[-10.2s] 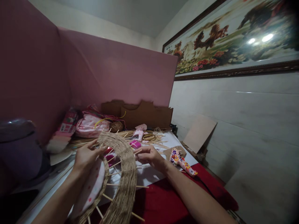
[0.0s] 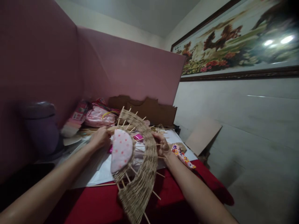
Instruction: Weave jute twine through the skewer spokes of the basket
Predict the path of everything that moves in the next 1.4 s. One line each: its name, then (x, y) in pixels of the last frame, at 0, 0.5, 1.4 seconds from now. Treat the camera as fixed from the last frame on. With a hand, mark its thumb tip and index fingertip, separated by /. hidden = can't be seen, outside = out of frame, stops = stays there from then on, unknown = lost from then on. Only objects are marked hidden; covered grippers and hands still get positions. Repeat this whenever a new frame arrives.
long spool of jute twine: (111, 131) (100, 143) (96, 147)
loose strand of jute twine: (119, 141) (112, 105) (116, 164)
left hand: (111, 136)/(111, 138) (107, 89)/(106, 89) (107, 138)/(112, 136)

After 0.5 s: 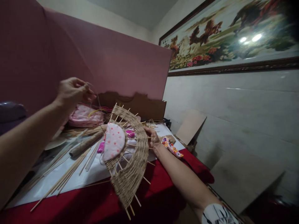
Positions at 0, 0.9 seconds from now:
loose strand of jute twine: (96, 103) (107, 164)
left hand: (89, 85)/(89, 86) (95, 138)/(101, 136)

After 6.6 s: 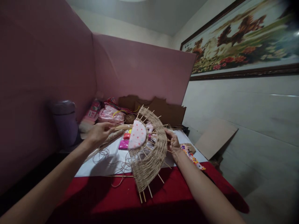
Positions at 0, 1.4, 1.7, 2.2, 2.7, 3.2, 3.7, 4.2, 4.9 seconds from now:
fan-shaped woven jute and skewer basket: (148, 146) (137, 152) (134, 151) (130, 145) (130, 146) (126, 142) stops
long spool of jute twine: (114, 135) (107, 137) (107, 137) hidden hidden hidden hidden hidden hidden
loose strand of jute twine: (114, 159) (158, 137) (157, 134) (152, 133) (153, 132) (152, 132) (152, 133) (159, 130) (161, 131)
left hand: (120, 127)/(118, 126) (132, 140)/(130, 139) (127, 137)/(126, 137) (123, 134)/(121, 135) (122, 134)/(121, 134) (119, 131)/(116, 130) (118, 131)/(115, 130) stops
right hand: (165, 131)/(163, 130) (159, 131)/(156, 134) (158, 131)/(154, 131) (152, 134)/(151, 137) (154, 134)/(151, 133) (154, 136)/(150, 133) (155, 137)/(151, 133) (163, 130)/(161, 132) (165, 130)/(163, 133)

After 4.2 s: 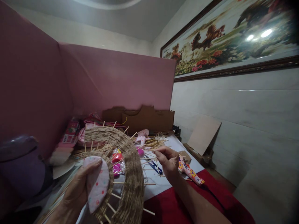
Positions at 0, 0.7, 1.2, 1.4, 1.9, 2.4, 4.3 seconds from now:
fan-shaped woven jute and skewer basket: (115, 175) (114, 175) (114, 174) (113, 174) (113, 177) (114, 174) (108, 167)
loose strand of jute twine: (152, 153) (154, 153) (145, 165) (145, 161) (149, 161) (144, 166) (142, 179)
left hand: (102, 165)/(101, 162) (102, 165)/(99, 163) (102, 166)/(99, 162) (102, 164)/(98, 162) (99, 165)/(98, 163) (100, 164)/(97, 162) (93, 161)/(90, 158)
right hand: (156, 152)/(154, 155) (158, 151)/(157, 154) (149, 169)/(146, 172) (150, 166)/(144, 166) (159, 157)/(149, 164) (146, 166)/(146, 172) (141, 170)/(138, 171)

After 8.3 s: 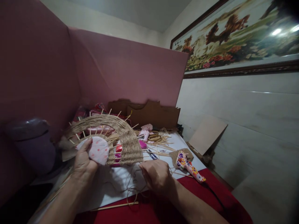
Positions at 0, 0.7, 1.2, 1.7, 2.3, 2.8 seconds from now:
fan-shaped woven jute and skewer basket: (105, 140) (98, 131) (106, 134) (100, 132) (102, 131) (104, 132)
loose strand of jute twine: (132, 180) (138, 177) stops
left hand: (95, 139)/(92, 138) (110, 144)/(111, 137) (110, 144)/(111, 136) (108, 144)/(109, 137) (111, 144)/(110, 138) (111, 145)/(112, 137)
right hand: (143, 171)/(140, 169) (149, 156)/(147, 156) (149, 150)/(148, 152) (155, 150)/(151, 149) (152, 152)/(149, 152) (149, 151)/(149, 153)

